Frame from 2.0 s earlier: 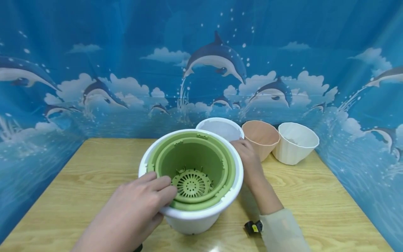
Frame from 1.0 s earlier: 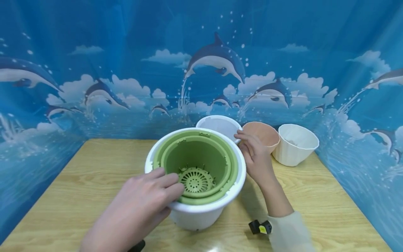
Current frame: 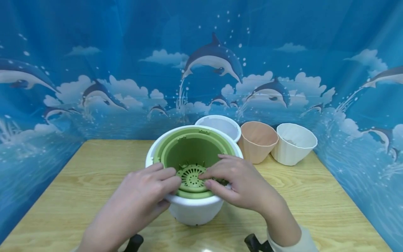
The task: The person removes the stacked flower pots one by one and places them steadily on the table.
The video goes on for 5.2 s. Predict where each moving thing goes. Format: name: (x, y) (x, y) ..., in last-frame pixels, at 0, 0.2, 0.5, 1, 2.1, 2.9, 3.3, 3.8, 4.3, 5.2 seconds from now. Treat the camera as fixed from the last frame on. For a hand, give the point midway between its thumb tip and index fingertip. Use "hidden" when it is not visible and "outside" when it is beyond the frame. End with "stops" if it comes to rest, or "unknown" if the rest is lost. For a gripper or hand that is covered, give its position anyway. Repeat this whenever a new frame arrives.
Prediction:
small green flower pot with label: (195, 164) (195, 164) (194, 164) (194, 163) (194, 160) (195, 158) (194, 156) (196, 152) (203, 143) (233, 122)
large white flower pot: (195, 181) (195, 181) (194, 181) (194, 181) (193, 181) (194, 194) (194, 200) (194, 200) (194, 198) (194, 184)
right hand: (202, 182) (204, 183) (204, 183) (203, 186) (203, 184) (205, 186) (209, 175) (215, 167) (225, 162) (263, 149)

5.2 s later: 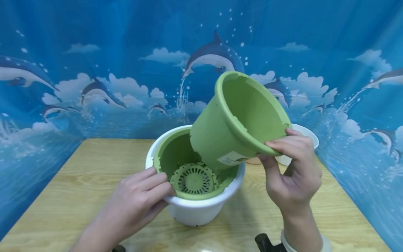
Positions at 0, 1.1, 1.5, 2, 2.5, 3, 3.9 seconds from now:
small green flower pot with label: (236, 122) (272, 122) (287, 131) (288, 154) (285, 166) (290, 171) (292, 175)
right hand: (266, 150) (287, 134) (298, 143) (291, 149) (284, 155) (282, 163) (274, 171)

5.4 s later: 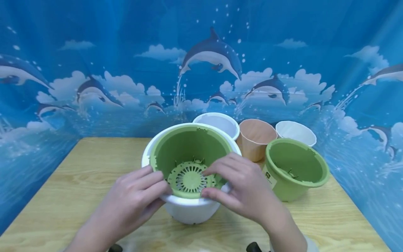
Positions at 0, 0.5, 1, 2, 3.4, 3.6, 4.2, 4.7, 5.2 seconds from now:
large green flower pot: (192, 164) (192, 164) (192, 163) (193, 163) (191, 164) (191, 163) (192, 161) (193, 159) (197, 152)
large white flower pot: (191, 179) (192, 179) (192, 179) (192, 180) (190, 183) (189, 183) (188, 203) stops
right hand: (203, 181) (202, 192) (201, 193) (201, 194) (199, 190) (199, 188) (204, 190) (210, 183) (218, 179)

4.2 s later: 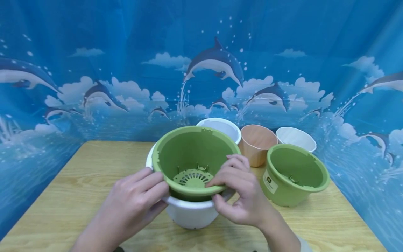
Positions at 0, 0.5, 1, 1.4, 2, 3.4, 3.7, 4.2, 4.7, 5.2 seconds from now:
large green flower pot: (196, 163) (198, 162) (202, 154) (210, 148) (226, 131) (236, 124) (246, 127) (255, 128) (254, 135) (249, 148)
large white flower pot: (193, 204) (193, 207) (193, 207) (193, 204) (190, 187) (179, 180) (172, 177) (164, 172) (152, 168) (150, 166)
left hand: (167, 198) (169, 200) (171, 200) (172, 200) (172, 201) (174, 206) (172, 205) (166, 196) (160, 187) (159, 183)
right hand: (209, 191) (214, 184) (223, 180) (234, 177) (257, 170) (279, 165) (288, 161) (288, 151) (279, 145) (270, 149)

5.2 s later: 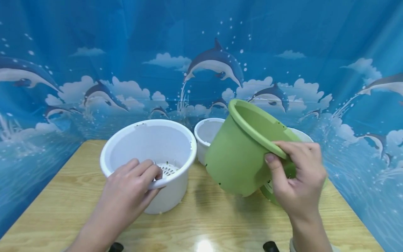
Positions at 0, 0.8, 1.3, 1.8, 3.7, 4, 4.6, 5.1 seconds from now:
large green flower pot: (249, 148) (244, 159) (243, 164) (242, 166) (240, 181) stops
right hand: (269, 149) (253, 154) (248, 156) (246, 157) (230, 178) (228, 184) (228, 199) (239, 203)

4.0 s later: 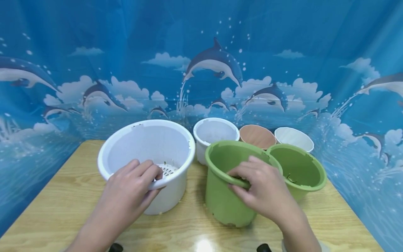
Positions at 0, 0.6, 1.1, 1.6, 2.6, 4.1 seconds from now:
large white flower pot: (149, 166) (148, 166) (148, 166) (149, 166) (162, 163) (170, 159)
left hand: (159, 183) (159, 183) (160, 184) (160, 184) (174, 183) (180, 179)
right hand: (227, 183) (227, 198) (238, 202) (244, 200) (244, 201) (239, 201)

